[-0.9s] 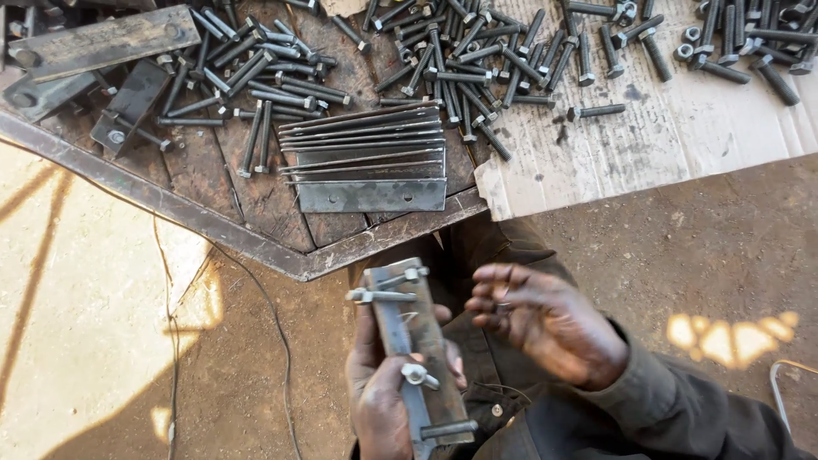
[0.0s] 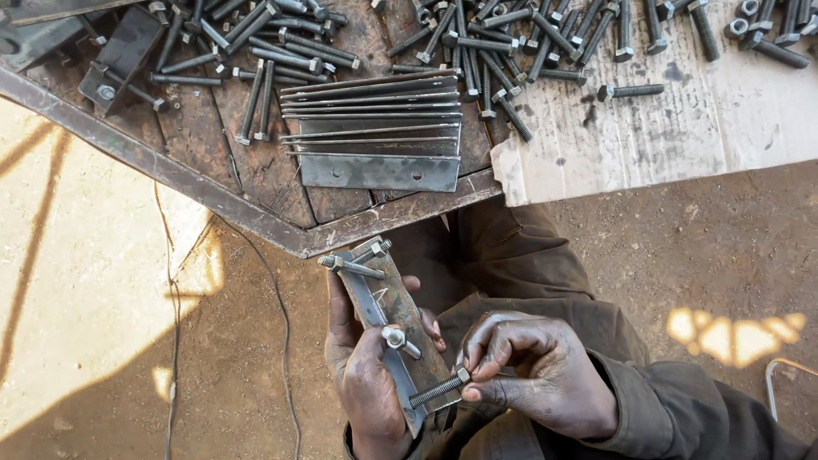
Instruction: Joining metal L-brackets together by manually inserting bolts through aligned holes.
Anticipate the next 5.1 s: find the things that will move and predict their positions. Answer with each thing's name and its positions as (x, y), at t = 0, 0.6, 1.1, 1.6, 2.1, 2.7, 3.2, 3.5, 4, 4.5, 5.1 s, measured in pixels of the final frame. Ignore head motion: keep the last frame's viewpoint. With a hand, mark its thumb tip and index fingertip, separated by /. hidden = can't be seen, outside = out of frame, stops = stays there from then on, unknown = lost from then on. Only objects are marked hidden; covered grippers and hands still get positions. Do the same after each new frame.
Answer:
bolted metal L-bracket assembly: (396, 335) (395, 342) (404, 341) (404, 341) (408, 340) (405, 338) (403, 337) (402, 338) (400, 336) (400, 338) (236, 205)
small steel hex nut: (463, 374) (465, 390) (471, 388) (471, 390) (472, 383) (471, 389) (469, 385) (468, 386) (460, 383) (457, 384) hidden
left hand: (393, 322)/(339, 257) (400, 329)/(346, 263) (408, 330)/(350, 263) (405, 329)/(356, 261) (410, 326)/(352, 262) (406, 322)/(351, 261) (401, 322)/(347, 258) (402, 319)/(345, 263) (404, 317)/(340, 260) (404, 318)/(338, 263) (202, 198)/(131, 168)
right hand: (465, 396)/(486, 387) (457, 412)/(454, 380) (456, 408)/(472, 385) (455, 411)/(467, 384) (465, 399)/(463, 368) (469, 403)/(473, 387) (482, 379)/(477, 344) (481, 376)/(486, 323) (485, 357)/(484, 340) (466, 362)/(464, 346) (468, 337)/(460, 316)

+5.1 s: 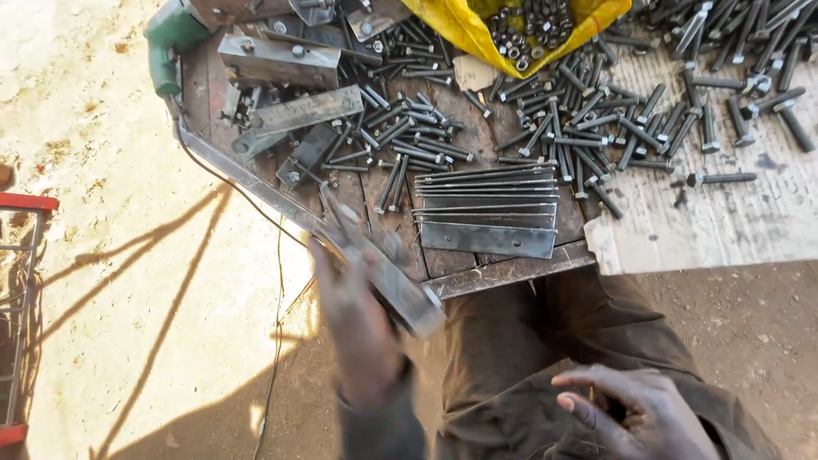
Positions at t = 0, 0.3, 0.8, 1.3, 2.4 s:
bolted metal L-bracket assembly: (381, 266) (226, 33) (265, 29) stops
steel L-bracket with two holes: (487, 238) (487, 238) (489, 246) (472, 261) (472, 272)
left hand: (364, 259)/(316, 235) (245, 16)/(202, 41) (500, 229)/(504, 254) (478, 262)/(469, 267) (447, 263)/(458, 273)
right hand: (565, 403)/(557, 382) (573, 387)/(563, 365) (571, 380)/(562, 368) (633, 345)/(626, 336) (688, 179)/(690, 155)

